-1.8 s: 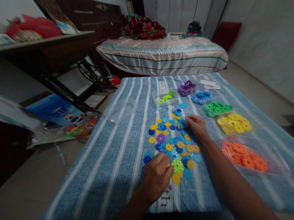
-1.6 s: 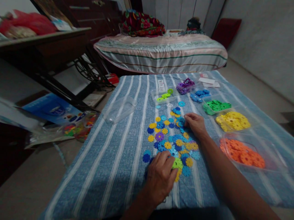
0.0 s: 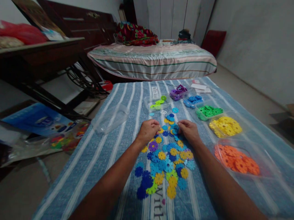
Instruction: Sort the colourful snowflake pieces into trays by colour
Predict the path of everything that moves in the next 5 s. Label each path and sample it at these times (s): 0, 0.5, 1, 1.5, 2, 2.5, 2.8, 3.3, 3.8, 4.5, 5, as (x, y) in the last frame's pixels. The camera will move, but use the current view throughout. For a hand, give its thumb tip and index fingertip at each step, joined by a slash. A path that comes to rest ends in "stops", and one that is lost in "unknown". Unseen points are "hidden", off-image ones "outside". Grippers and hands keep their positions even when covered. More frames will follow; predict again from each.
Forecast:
lime green snowflake piece: (172, 175) (172, 175) (172, 175) (172, 175) (172, 175) (174, 178) (174, 178) (163, 155) hidden hidden hidden
lime green snowflake piece: (152, 188) (152, 188) (152, 188) (152, 188) (152, 188) (152, 188) (152, 188) (152, 188) (152, 188) (154, 189) (152, 180)
left hand: (159, 126)/(160, 126) (171, 168)/(173, 170) (163, 158)/(164, 157) (157, 154)/(161, 153) (170, 173)/(174, 171) (173, 183)/(177, 173) (173, 180)/(177, 176) (161, 151)/(161, 153) (152, 109)/(151, 110) (157, 191)/(158, 184) (155, 182)/(156, 178)

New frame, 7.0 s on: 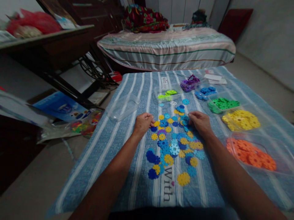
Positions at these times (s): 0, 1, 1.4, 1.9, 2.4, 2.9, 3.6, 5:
right hand: (188, 114)/(188, 117) (189, 113)/(191, 115) (192, 112)/(192, 114) (192, 112)/(188, 116) (189, 113)/(188, 115) (195, 112)/(190, 115) (189, 113)/(187, 117) (189, 113)/(189, 115)

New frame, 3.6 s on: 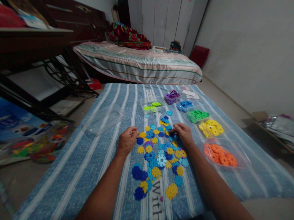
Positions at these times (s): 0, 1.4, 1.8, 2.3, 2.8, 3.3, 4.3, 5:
right hand: (174, 125)/(173, 128) (174, 125)/(174, 127) (180, 123)/(175, 126) (173, 127)/(169, 131) stops

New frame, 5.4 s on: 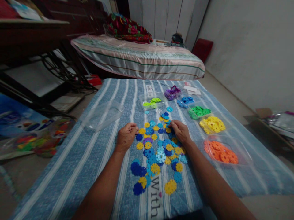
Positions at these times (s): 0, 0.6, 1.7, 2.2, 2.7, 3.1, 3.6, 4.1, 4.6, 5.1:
purple snowflake piece: hidden hidden (181, 147) (180, 149) (177, 152) (179, 153) (175, 142) hidden hidden hidden
right hand: (172, 123)/(169, 127) (172, 124)/(170, 125) (181, 157)/(180, 150) (182, 153)/(180, 148) (179, 154)/(178, 149) (180, 153)/(181, 153) (175, 138)/(178, 142) (171, 93)/(173, 97) (171, 117)/(172, 120) (172, 120)/(173, 121)

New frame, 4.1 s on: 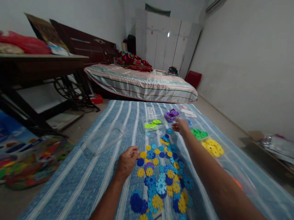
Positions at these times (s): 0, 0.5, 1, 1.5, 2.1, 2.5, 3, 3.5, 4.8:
left hand: (139, 152)/(138, 150) (140, 151)/(140, 150) (141, 152)/(140, 150) (141, 152)/(140, 150) (141, 152)/(140, 150) (141, 152)/(140, 150) (141, 152)/(140, 150) (141, 153)/(140, 150) (154, 174)/(154, 164)
right hand: (173, 116)/(175, 120) (174, 140)/(175, 143) (175, 143)/(176, 144) stops

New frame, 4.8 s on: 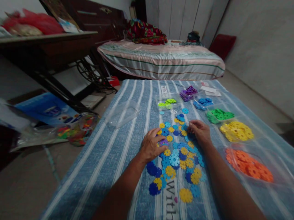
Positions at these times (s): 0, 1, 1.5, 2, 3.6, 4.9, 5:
purple snowflake piece: (163, 143) (161, 143) (158, 143) (156, 136) (176, 96) hidden hidden
left hand: (166, 146)/(165, 138) (163, 150)/(164, 142) (160, 142)/(156, 142) (157, 139)/(158, 137) (154, 128)/(154, 127) stops
right hand: (189, 122)/(189, 123) (188, 122)/(189, 123) (188, 122)/(188, 123) (188, 121)/(188, 123) (176, 96)/(179, 99) (192, 122)/(192, 124) (192, 122)/(191, 123)

